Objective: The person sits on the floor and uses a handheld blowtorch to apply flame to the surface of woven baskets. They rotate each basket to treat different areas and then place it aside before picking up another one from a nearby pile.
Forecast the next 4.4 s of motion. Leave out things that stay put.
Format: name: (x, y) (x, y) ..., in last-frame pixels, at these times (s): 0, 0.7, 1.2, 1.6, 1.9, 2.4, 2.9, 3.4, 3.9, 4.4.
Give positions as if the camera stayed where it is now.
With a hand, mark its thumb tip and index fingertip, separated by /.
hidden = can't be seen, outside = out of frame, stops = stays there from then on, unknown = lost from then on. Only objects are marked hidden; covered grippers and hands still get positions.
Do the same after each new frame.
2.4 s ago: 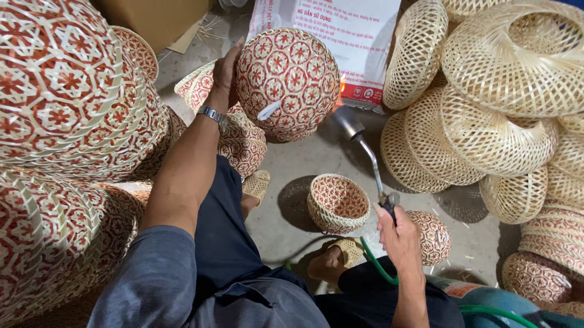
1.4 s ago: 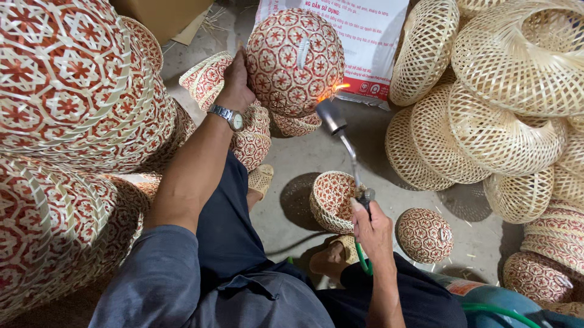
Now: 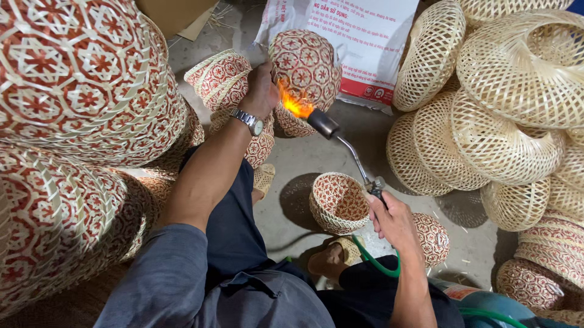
red and cream patterned woven basket: (304, 73) (310, 78) (315, 75) (308, 73) (306, 69) (322, 95) (332, 80) (344, 99) (345, 105) (351, 148)
gas blowtorch with green hose: (354, 155) (396, 154) (398, 138) (366, 165) (394, 149) (410, 155) (417, 137) (385, 108) (424, 114) (422, 114)
left hand: (271, 58)/(279, 54) (284, 58)/(286, 61) (317, 104)/(316, 95) (280, 57)/(284, 53) (271, 55)/(275, 46) (300, 83)/(304, 76) (318, 125)/(325, 124) (326, 144)/(333, 141) (342, 161)/(350, 151) (349, 134)/(347, 101)
right hand: (370, 195)/(373, 212) (400, 195)/(395, 206) (403, 182)/(399, 195) (380, 205)/(379, 221) (404, 197)/(398, 205) (420, 199)/(415, 206) (419, 175)/(418, 192) (393, 148)/(395, 166) (388, 158)/(388, 169) (387, 162)/(394, 169)

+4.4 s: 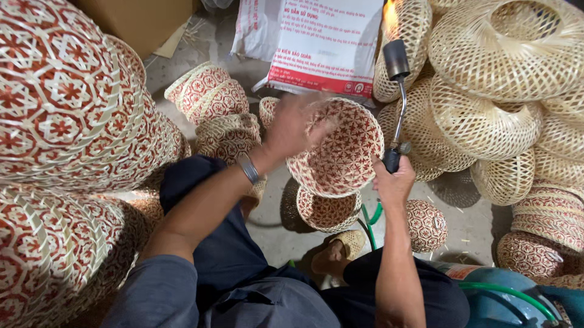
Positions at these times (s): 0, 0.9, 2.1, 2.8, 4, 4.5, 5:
red and cream patterned woven basket: (336, 148) (337, 119) (322, 107) (314, 89) (328, 110) (335, 127) (336, 131)
gas blowtorch with green hose: (403, 108) (344, 145) (373, 141) (375, 154) (400, 160) (363, 137) (373, 138)
left hand: (332, 133)/(327, 102) (297, 115)/(291, 122) (287, 117)/(278, 128) (289, 120)/(284, 119) (294, 119)/(289, 120) (297, 125)/(293, 129) (300, 126)/(295, 127)
right hand: (374, 157)/(382, 163) (353, 185)/(354, 180) (375, 188)/(380, 186) (376, 194)/(384, 192) (397, 203)/(399, 211) (371, 177)/(378, 178) (376, 180)/(384, 182)

